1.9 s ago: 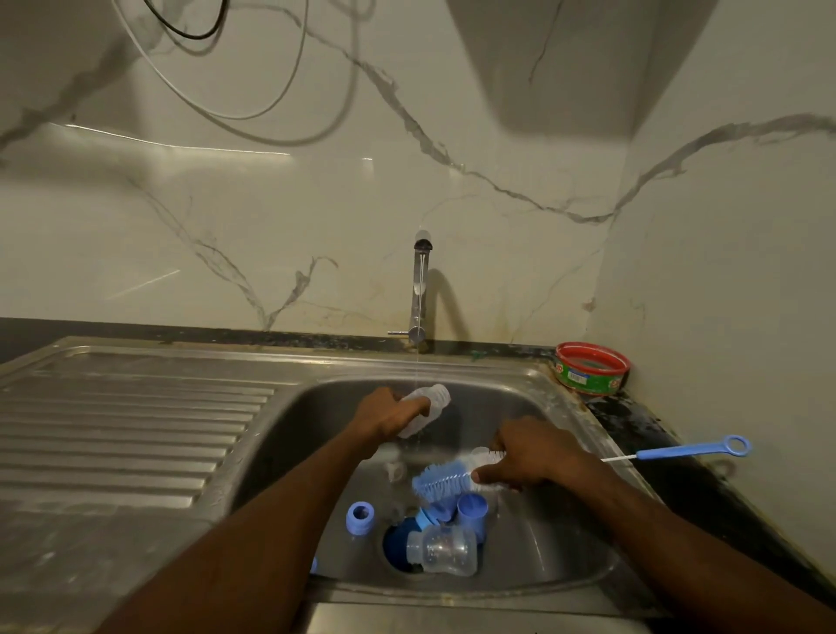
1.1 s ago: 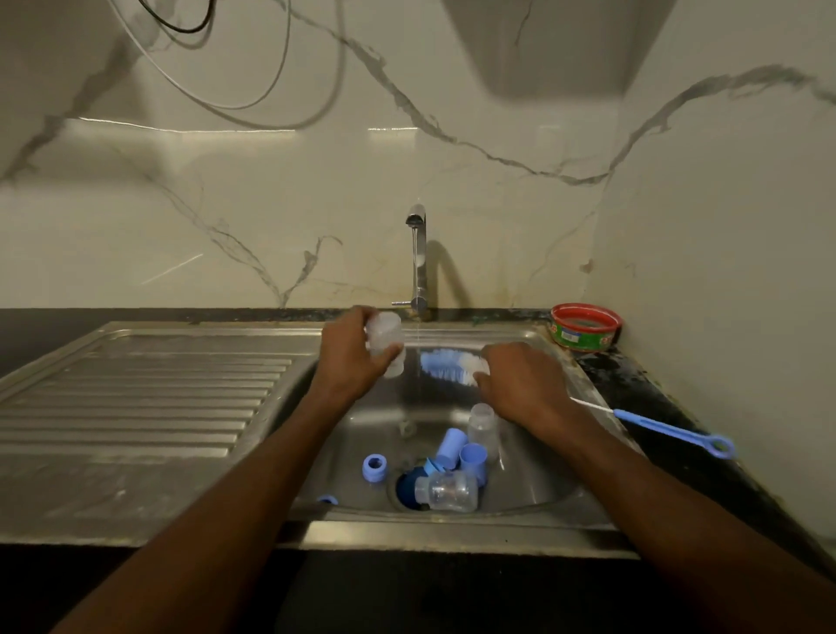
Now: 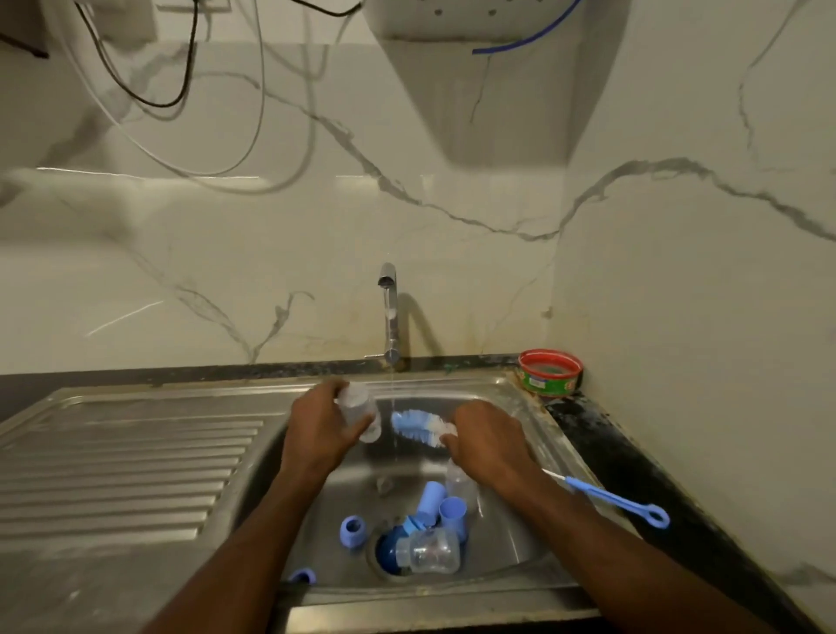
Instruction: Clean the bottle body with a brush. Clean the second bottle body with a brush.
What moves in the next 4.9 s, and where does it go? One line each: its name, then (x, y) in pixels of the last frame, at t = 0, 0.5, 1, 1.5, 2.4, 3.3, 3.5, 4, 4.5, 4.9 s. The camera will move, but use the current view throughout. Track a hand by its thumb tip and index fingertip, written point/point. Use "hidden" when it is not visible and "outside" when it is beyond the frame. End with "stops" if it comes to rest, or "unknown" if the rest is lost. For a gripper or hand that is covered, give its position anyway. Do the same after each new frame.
small clear plastic baby bottle: (361, 410) (326, 409) (20, 429) outside outside outside outside outside outside outside
blue and white bottle brush: (438, 431) (403, 422) (69, 432) outside outside outside outside outside (79, 424) (338, 409)
left hand: (370, 425)/(351, 397) (335, 415)/(307, 385) outside outside outside outside outside outside outside (307, 450)/(290, 411)
right hand: (445, 429)/(452, 421) (408, 424)/(421, 426) (75, 439)/(115, 426) outside outside outside/(2, 466) outside/(8, 468) outside (88, 427)/(129, 413) (341, 415)/(366, 404)

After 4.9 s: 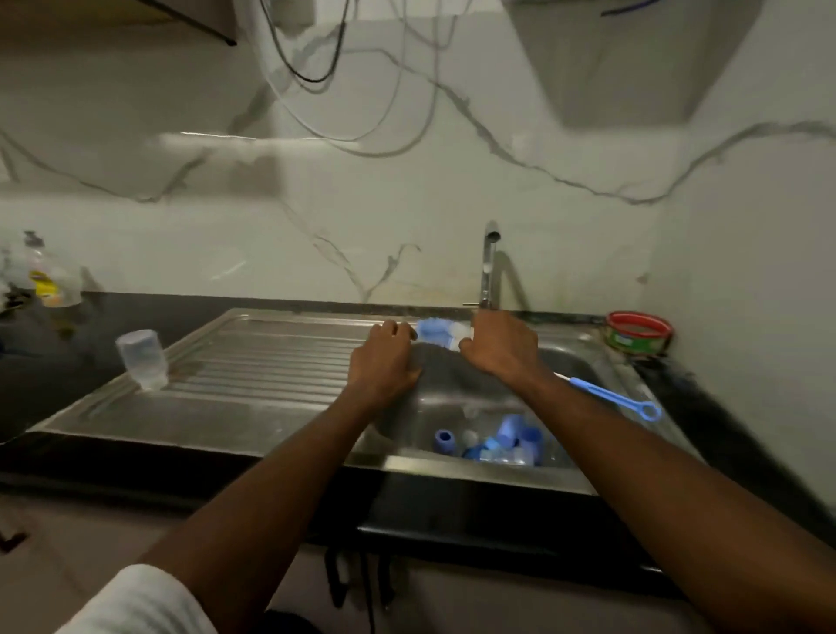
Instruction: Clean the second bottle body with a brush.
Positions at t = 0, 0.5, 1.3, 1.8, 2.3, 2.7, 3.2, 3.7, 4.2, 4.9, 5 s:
blue and white bottle brush: (455, 335) (530, 382) (545, 371) (545, 370) (534, 370) stops
small clear plastic baby bottle: (538, 407) (538, 407) (538, 407) (506, 376) (497, 365) (492, 356) (490, 352) (499, 343) (481, 344) (482, 355) (484, 352)
left hand: (426, 365)/(413, 334) (494, 400)/(497, 388) (529, 400)/(531, 390) (494, 355)/(491, 360) (490, 344)/(487, 344) (473, 330)/(471, 336) (487, 332)/(484, 331) (509, 354)/(507, 346) (501, 337)/(481, 350) (489, 368)/(472, 344) (491, 364)/(474, 340)
right hand: (458, 338)/(476, 334) (543, 389)/(544, 386) (559, 364)/(563, 363) (557, 366)/(559, 361) (544, 369)/(547, 362) stops

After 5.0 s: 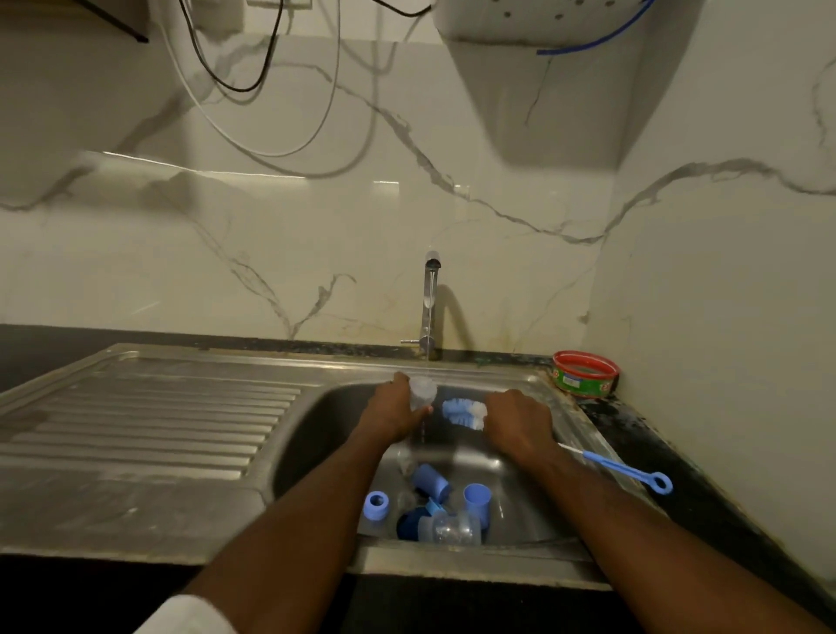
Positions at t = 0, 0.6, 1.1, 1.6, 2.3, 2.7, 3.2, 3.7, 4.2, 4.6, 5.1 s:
blue and white bottle brush: (475, 414) (475, 414) (477, 393) (448, 368) (453, 373) (455, 374) (458, 372) (455, 367) (455, 368) (453, 372) (457, 367)
small clear plastic baby bottle: (422, 396) (425, 406) (425, 402) (436, 398) (433, 402) (435, 404) (432, 399) (434, 395) (435, 395) (430, 402) (446, 399)
left hand: (430, 411)/(411, 382) (437, 406)/(411, 380) (436, 406)/(413, 377) (442, 397)/(431, 378) (441, 398)/(430, 374) (444, 401)/(433, 375) (441, 398)/(432, 376) (445, 399)/(436, 378) (441, 404)/(433, 379) (437, 406)/(428, 384) (449, 412)/(442, 385)
right hand: (483, 414)/(487, 406) (487, 414)/(489, 407) (487, 391)/(497, 388) (464, 375)/(463, 368) (468, 380)/(470, 371) (468, 380)/(469, 371) (472, 379)/(477, 365) (469, 371)/(474, 364) stops

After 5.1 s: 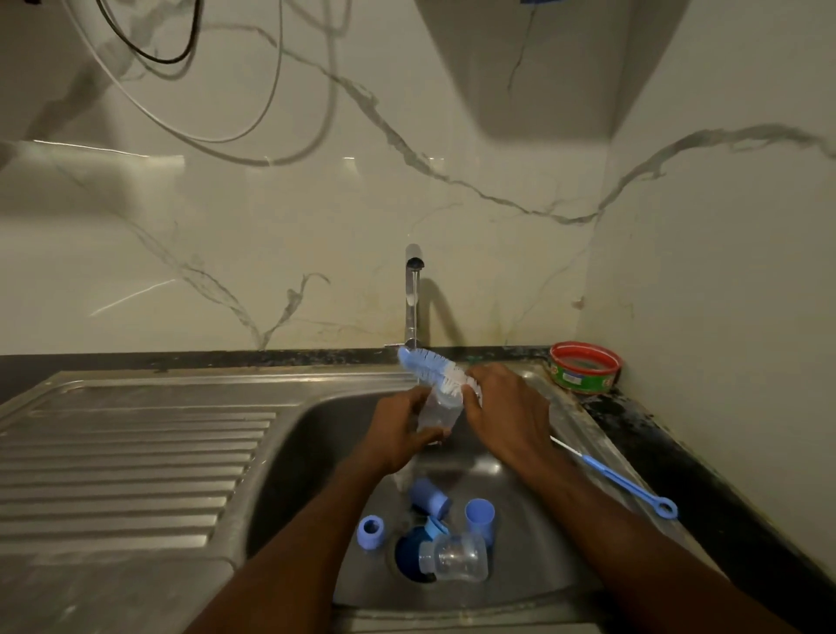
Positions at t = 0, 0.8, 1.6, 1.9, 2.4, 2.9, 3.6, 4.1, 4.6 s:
blue and white bottle brush: (451, 378) (446, 384) (444, 385) (450, 380) (437, 387) (443, 389) (431, 400) (446, 382) (460, 381)
small clear plastic baby bottle: (440, 410) (434, 412) (416, 398) (435, 399) (422, 401) (424, 403) (419, 398) (411, 397) (420, 395)
left hand: (445, 426)/(434, 395) (441, 424)/(429, 393) (426, 395)/(415, 388) (432, 407)/(440, 390) (428, 402)/(418, 389) (402, 401)/(404, 390) (409, 400)/(412, 393) (410, 400)/(410, 388) (412, 400)/(413, 384)
right hand: (464, 383)/(467, 369) (460, 386)/(461, 372) (458, 389)/(460, 373) (463, 386)/(465, 375) (451, 401)/(450, 388) (458, 396)/(459, 385) (448, 410)/(447, 403) (459, 389)/(464, 375) (470, 386)/(474, 372)

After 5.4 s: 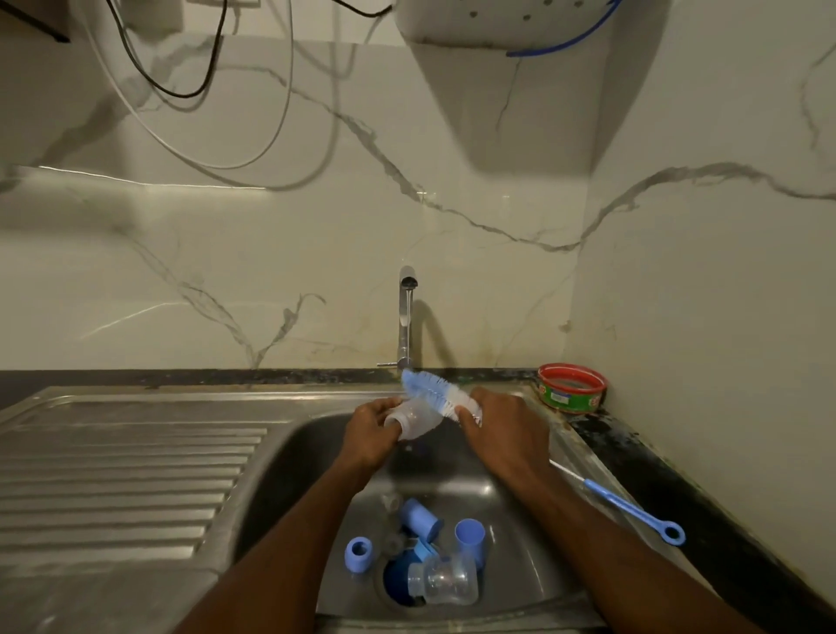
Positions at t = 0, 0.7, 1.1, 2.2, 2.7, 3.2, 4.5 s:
blue and white bottle brush: (452, 399) (450, 399) (446, 396) (432, 418) (431, 410) (439, 401) (442, 406)
right hand: (460, 402)/(468, 394) (457, 402)/(468, 390) (454, 400)/(464, 387) (440, 421)/(449, 414) (439, 413)/(450, 404) (448, 404)/(458, 394) (450, 408)/(461, 398)

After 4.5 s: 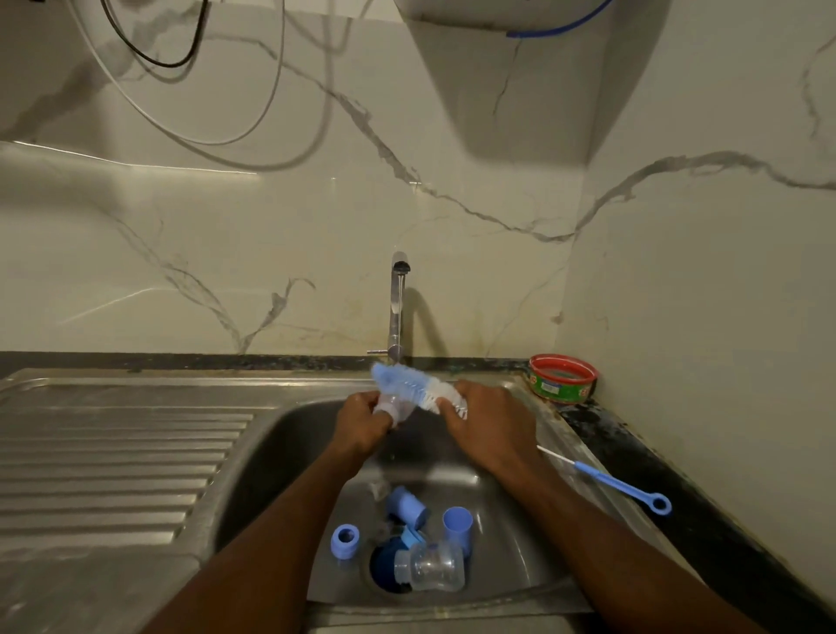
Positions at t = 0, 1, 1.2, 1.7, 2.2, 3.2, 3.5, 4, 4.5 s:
blue and white bottle brush: (432, 393) (450, 386) (435, 398) (460, 389) (460, 384) (440, 390) (428, 391) stops
small clear plastic baby bottle: (396, 405) (410, 403) (408, 408) (417, 399) (411, 388) (402, 405) (398, 405) (410, 408) (415, 411)
left hand: (397, 409)/(394, 395) (398, 405)/(402, 393) (402, 406)/(406, 391) (402, 393)/(414, 390) (417, 395)/(410, 382) (423, 406)/(406, 399) (413, 415)/(407, 408) (422, 419)/(416, 398) (427, 422)/(418, 401)
right hand: (440, 395)/(452, 386) (455, 388)/(466, 379) (444, 401)/(453, 393) (467, 390)/(481, 388) (465, 387)/(475, 379) (458, 403)/(456, 390) (440, 408)/(439, 395) (439, 400)/(438, 387) (443, 399)/(443, 387)

